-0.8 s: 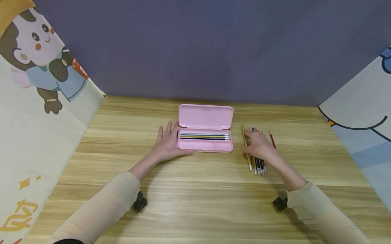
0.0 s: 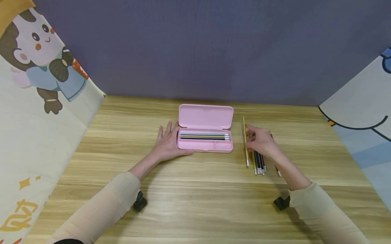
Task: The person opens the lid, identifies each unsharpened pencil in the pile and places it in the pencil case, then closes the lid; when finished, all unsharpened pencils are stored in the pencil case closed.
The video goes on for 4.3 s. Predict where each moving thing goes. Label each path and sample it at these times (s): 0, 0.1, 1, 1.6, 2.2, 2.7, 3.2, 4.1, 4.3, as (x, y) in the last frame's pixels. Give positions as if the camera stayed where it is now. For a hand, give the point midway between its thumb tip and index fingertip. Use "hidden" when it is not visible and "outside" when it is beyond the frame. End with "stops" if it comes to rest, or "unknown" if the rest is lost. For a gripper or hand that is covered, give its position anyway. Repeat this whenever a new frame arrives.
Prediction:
yellow unsharpened pencil: (246, 142) (246, 140) (244, 123) (233, 110) (216, 109) (211, 118) (207, 123) (203, 130) (204, 131)
right hand: (248, 135) (248, 133) (247, 117) (236, 104) (219, 108) (211, 115) (208, 122) (207, 128) (207, 128)

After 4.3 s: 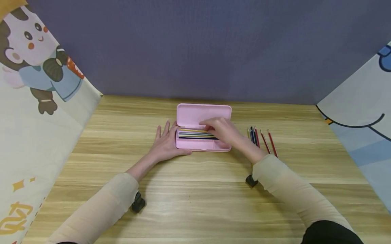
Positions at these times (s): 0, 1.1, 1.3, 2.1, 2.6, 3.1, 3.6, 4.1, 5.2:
right hand: (205, 127) (210, 124) (214, 123) (232, 122) (250, 127) (257, 132) (259, 137) (258, 139) (257, 142)

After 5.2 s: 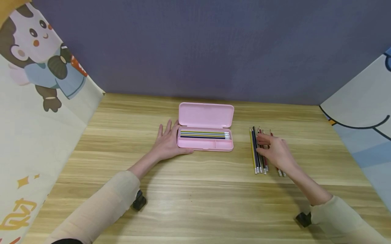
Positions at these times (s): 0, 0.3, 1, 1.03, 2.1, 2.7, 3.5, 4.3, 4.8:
black unsharpened pencil: (257, 149) (257, 149) (257, 149) (257, 149) (257, 149) (257, 147) (257, 140) (252, 126) (245, 116)
right hand: (260, 142) (260, 144) (260, 144) (260, 144) (259, 143) (260, 142) (260, 135) (255, 120) (249, 110)

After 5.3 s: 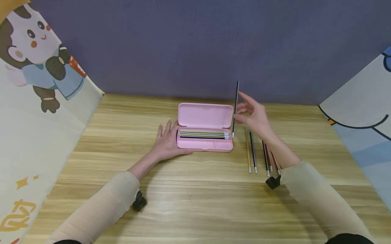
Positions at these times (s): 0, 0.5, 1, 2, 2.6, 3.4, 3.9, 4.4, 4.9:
black unsharpened pencil: (235, 109) (222, 108) (213, 117) (204, 130) (204, 132) stops
right hand: (239, 104) (225, 106) (215, 116) (204, 130) (204, 133) (205, 132) (210, 123) (220, 106) (228, 97)

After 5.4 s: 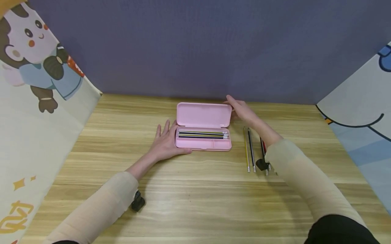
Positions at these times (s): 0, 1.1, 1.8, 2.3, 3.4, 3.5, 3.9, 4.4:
pink pencil case: (203, 130) (204, 133) (203, 137) stops
right hand: (227, 99) (225, 112) (225, 126) (223, 136) (220, 142) stops

